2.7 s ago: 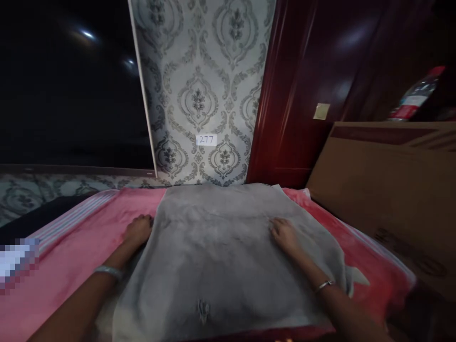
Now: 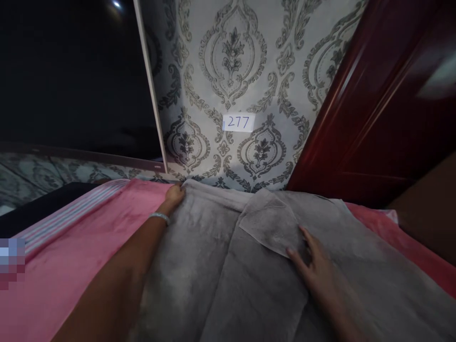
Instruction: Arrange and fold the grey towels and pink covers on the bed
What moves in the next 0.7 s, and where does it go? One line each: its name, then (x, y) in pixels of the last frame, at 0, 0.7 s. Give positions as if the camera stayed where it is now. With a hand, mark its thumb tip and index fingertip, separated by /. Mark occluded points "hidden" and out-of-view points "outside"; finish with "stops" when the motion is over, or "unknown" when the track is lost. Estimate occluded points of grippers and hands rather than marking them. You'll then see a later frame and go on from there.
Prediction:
grey towel: (313, 271) outside
right hand: (288, 248)/(296, 227) (289, 190)/(278, 192)

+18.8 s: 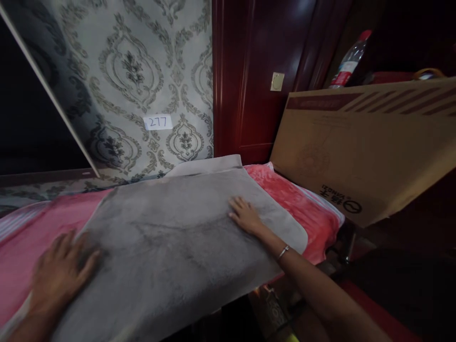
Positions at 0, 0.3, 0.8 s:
grey towel: (182, 245) (188, 232) (188, 232)
left hand: (103, 251)/(100, 232) (113, 253)/(115, 238) (157, 218)/(158, 208)
right hand: (231, 214)/(229, 203) (241, 214)/(240, 203) (225, 198)/(224, 191)

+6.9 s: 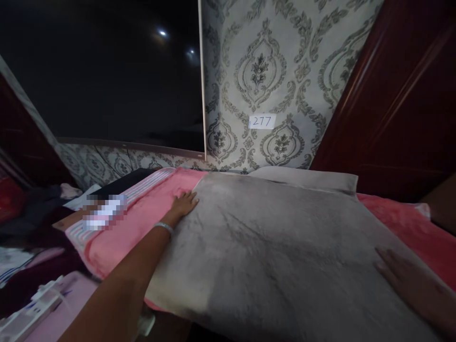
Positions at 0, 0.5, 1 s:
left hand: (199, 200)/(196, 194) (214, 189)/(212, 184) (216, 201)/(216, 194)

